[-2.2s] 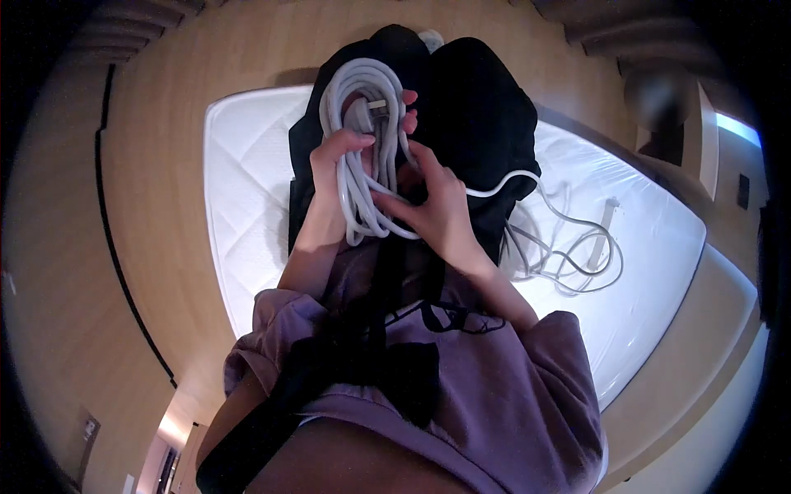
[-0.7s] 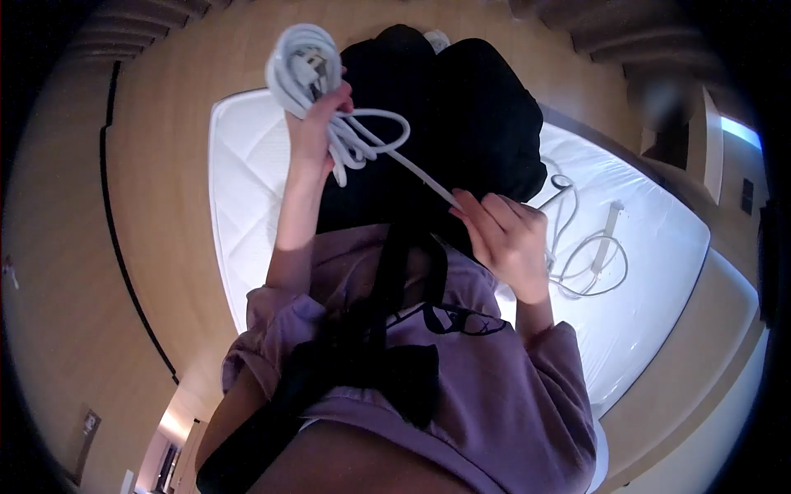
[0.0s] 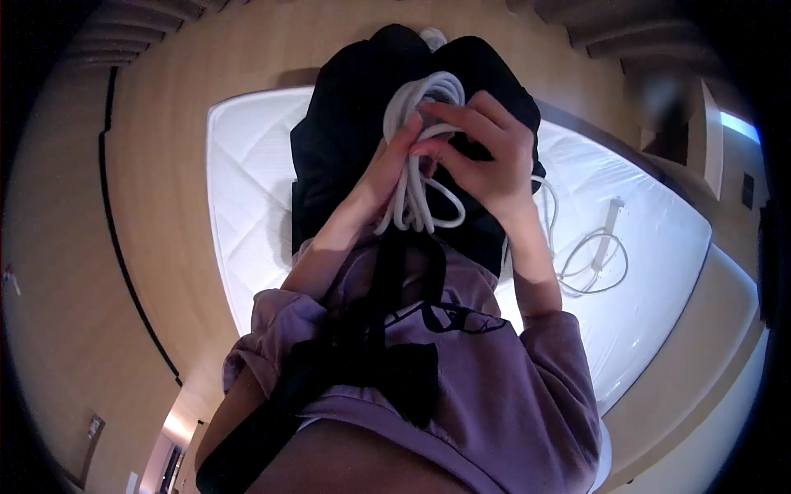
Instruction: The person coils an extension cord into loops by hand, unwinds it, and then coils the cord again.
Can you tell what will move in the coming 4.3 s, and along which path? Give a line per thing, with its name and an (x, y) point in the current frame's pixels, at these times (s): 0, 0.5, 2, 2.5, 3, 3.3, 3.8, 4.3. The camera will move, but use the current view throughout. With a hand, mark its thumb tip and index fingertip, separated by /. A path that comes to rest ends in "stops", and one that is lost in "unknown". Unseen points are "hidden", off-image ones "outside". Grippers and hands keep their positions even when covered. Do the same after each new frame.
white extension cord: (418, 151) (417, 196) (361, 132) (265, 112) (277, 91) (390, 124) (400, 158) (393, 157)
left hand: (406, 109)/(439, 128) (437, 212)/(455, 164) (362, 139)/(406, 99) (225, 102)/(271, 48) (295, 66)/(278, 58) (411, 126)/(399, 99) (431, 184)/(431, 136) (392, 173)/(409, 127)
right hand: (428, 145)/(438, 113) (427, 152)/(452, 99) (401, 170)/(403, 185) (423, 141)/(425, 135) (410, 239)/(408, 223) (417, 169)/(419, 150) (415, 145)/(425, 113) (438, 70)/(444, 97)

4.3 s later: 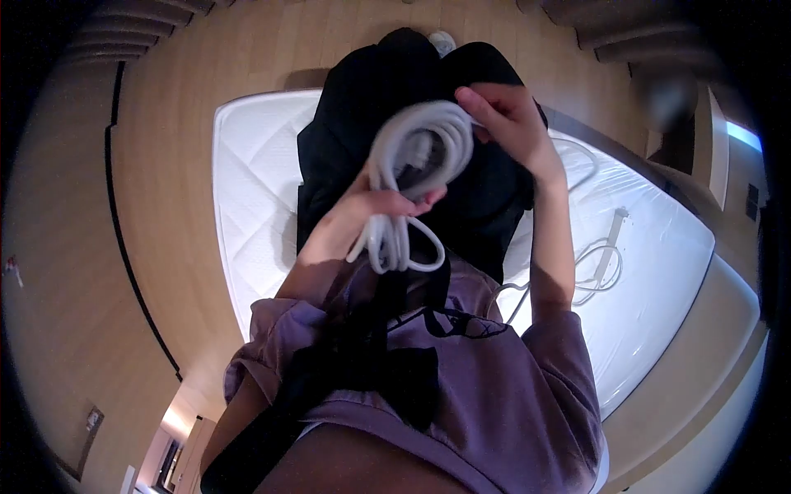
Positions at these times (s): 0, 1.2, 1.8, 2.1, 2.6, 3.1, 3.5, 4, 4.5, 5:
white extension cord: (410, 183) (369, 153) (293, 127) (270, 107) (363, 131) (405, 151) (421, 193) (396, 172) (349, 144) (350, 149)
left hand: (411, 202)/(425, 149) (350, 142)/(396, 100) (260, 121)/(307, 71) (251, 91)/(256, 70) (379, 120)/(363, 107) (394, 141)/(411, 117) (449, 213)/(448, 146) (393, 203)/(417, 146) (326, 143)/(362, 89) (317, 136)/(372, 90)
right hand: (457, 97)/(462, 122) (419, 200)/(412, 191) (463, 176)/(460, 173) (436, 231)/(430, 212) (415, 196)/(421, 176) (407, 164)/(421, 134) (439, 149)/(445, 122) (452, 90)/(452, 115) (423, 155)/(411, 171) (398, 167)/(382, 170)

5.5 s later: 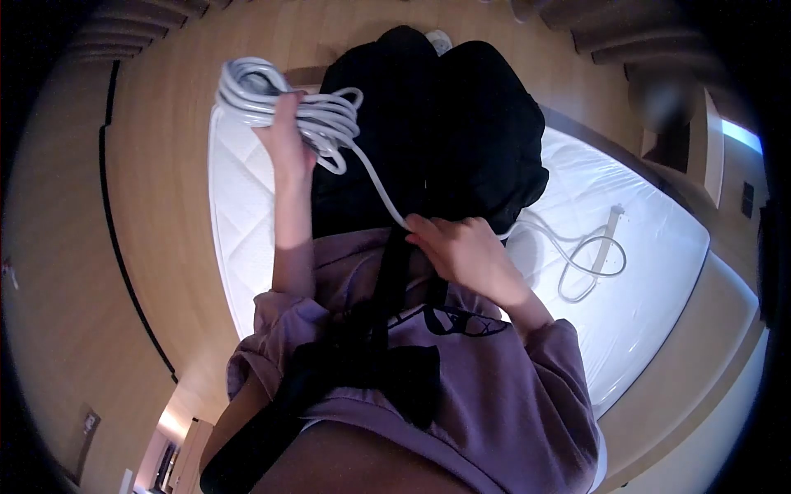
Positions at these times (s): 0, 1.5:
white extension cord: (297, 109) (273, 106)
left hand: (296, 95)/(278, 82) (259, 89)/(294, 77)
right hand: (417, 241)/(416, 224) (410, 256)/(406, 247)

